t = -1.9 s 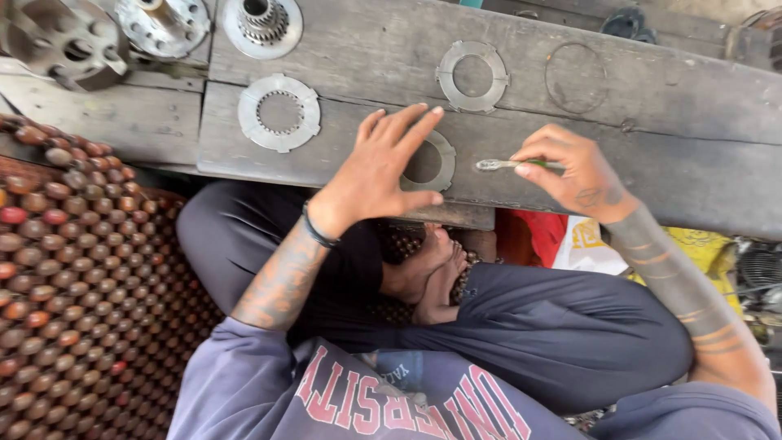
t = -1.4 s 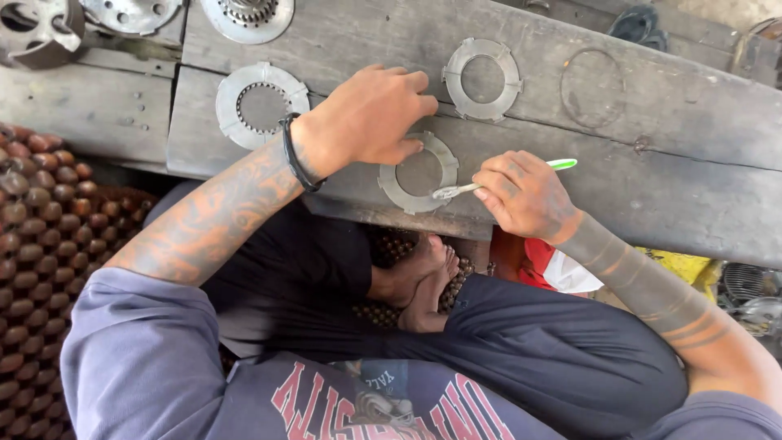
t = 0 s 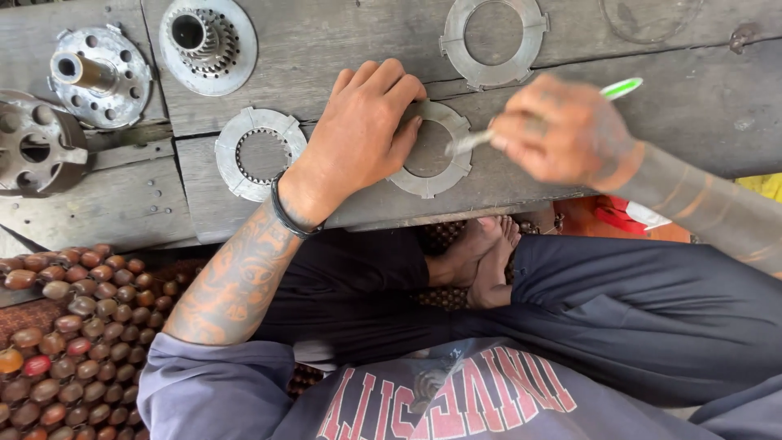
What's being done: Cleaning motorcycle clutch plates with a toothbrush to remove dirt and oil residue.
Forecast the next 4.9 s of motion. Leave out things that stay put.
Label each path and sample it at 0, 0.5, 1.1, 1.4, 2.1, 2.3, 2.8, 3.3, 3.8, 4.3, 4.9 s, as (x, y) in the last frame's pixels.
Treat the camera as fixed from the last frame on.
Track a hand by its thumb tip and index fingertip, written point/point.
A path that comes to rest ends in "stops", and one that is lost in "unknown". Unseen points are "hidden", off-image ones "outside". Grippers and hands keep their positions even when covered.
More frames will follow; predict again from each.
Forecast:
green and white toothbrush: (545, 116) (553, 123) (543, 130) (540, 136) (550, 117) (551, 121) stops
left hand: (411, 119)/(418, 99) (406, 125)/(413, 105) (410, 129)/(409, 113) stops
right hand: (497, 130)/(495, 126) (500, 138)/(494, 136) (499, 141)/(492, 142) (499, 147)/(487, 151) (509, 128)/(496, 126) (505, 134)/(496, 135) (510, 131)/(500, 138) (505, 148)/(496, 151) (504, 143)/(498, 147) (505, 142)/(500, 142) (510, 147)/(503, 150)

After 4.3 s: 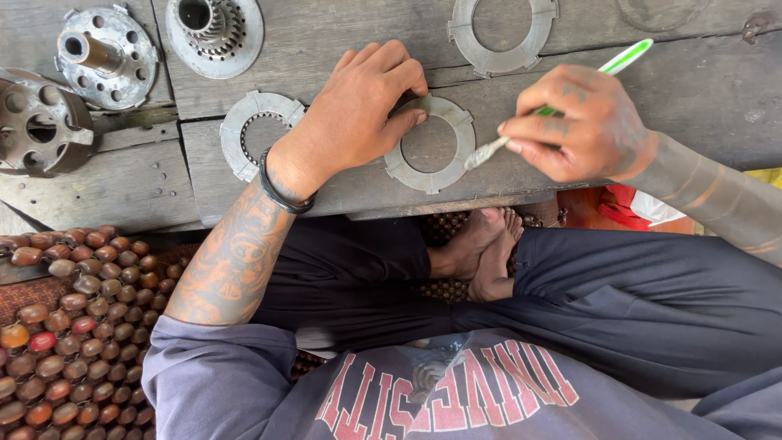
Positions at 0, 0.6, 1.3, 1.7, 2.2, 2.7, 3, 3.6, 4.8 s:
green and white toothbrush: (557, 105) (557, 111) (557, 102) (559, 107) (561, 93) (553, 104) (555, 96) (556, 91) (570, 72)
left hand: (416, 115)/(415, 99) (416, 114)/(415, 98) (416, 114)/(415, 98) (416, 113)/(416, 97) (417, 114)/(416, 98) (423, 120)/(426, 106) (426, 124)/(434, 109) (431, 126)/(444, 104) (432, 128)/(453, 97)
right hand: (509, 130)/(504, 129) (514, 134)/(506, 138) (511, 121)/(500, 122) (512, 130)/(505, 135) (508, 109)/(504, 113) (501, 125)/(497, 124) (499, 121)/(500, 118) (503, 119)/(505, 111) (512, 101)/(518, 90)

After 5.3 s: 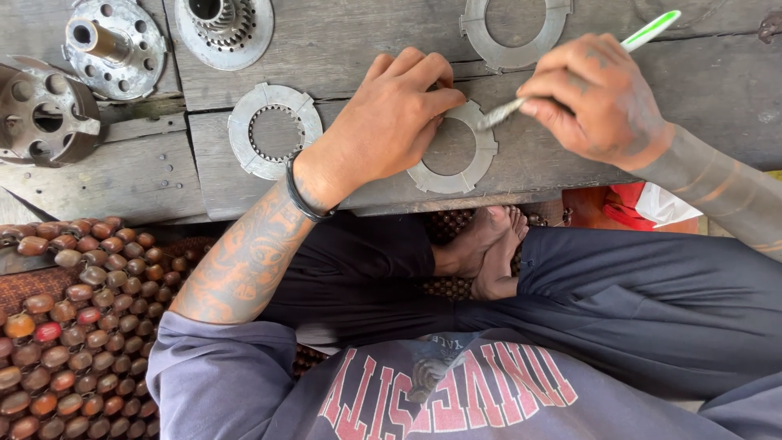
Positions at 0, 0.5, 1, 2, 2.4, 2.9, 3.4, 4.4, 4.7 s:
green and white toothbrush: (578, 71) (582, 73) (595, 61) (582, 82) (583, 81) (591, 74) (588, 74) (572, 101) (579, 91)
left hand: (435, 115)/(458, 102) (432, 118)/(470, 91) (424, 129)/(426, 107) (435, 118)/(461, 104) (441, 126)/(478, 117) (414, 191)/(406, 115) (402, 181)/(426, 112) (392, 175)/(436, 109) (390, 174)/(441, 111)
right hand: (520, 103)/(525, 92) (523, 109)/(526, 100) (528, 87)/(536, 79) (519, 126)/(528, 118) (518, 121)/(529, 115) (520, 106)/(535, 100) (519, 105)/(534, 102) (512, 135)/(518, 134) (516, 116)/(526, 119)

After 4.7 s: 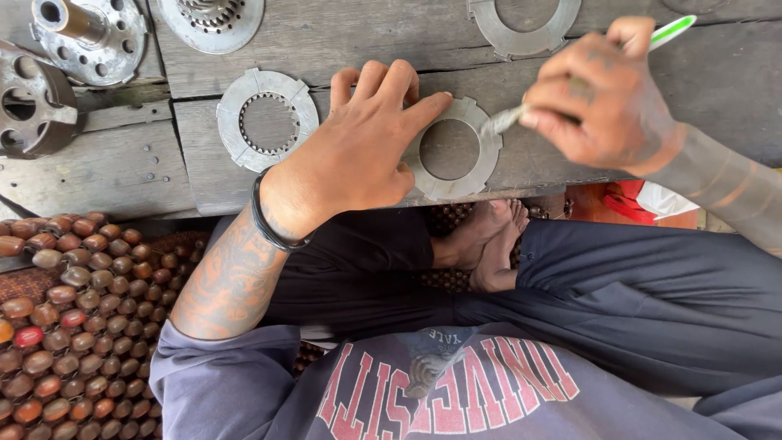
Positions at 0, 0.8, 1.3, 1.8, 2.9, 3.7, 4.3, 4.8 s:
green and white toothbrush: (588, 78) (563, 105) (578, 69) (577, 90) (572, 105) (592, 69) (587, 64) (576, 91)
left hand: (388, 164)/(443, 98) (396, 144)/(448, 99) (406, 146)/(453, 97) (436, 193)/(464, 84) (420, 197)/(483, 90) (418, 198)/(462, 78) (400, 189)/(474, 93) (388, 181)/(474, 95)
right hand: (520, 104)/(530, 107) (506, 136)/(502, 138) (526, 106)/(503, 106) (526, 130)/(503, 125) (527, 150)/(501, 151) (543, 103)/(519, 100) (538, 98)/(512, 97) (527, 137)/(501, 137)

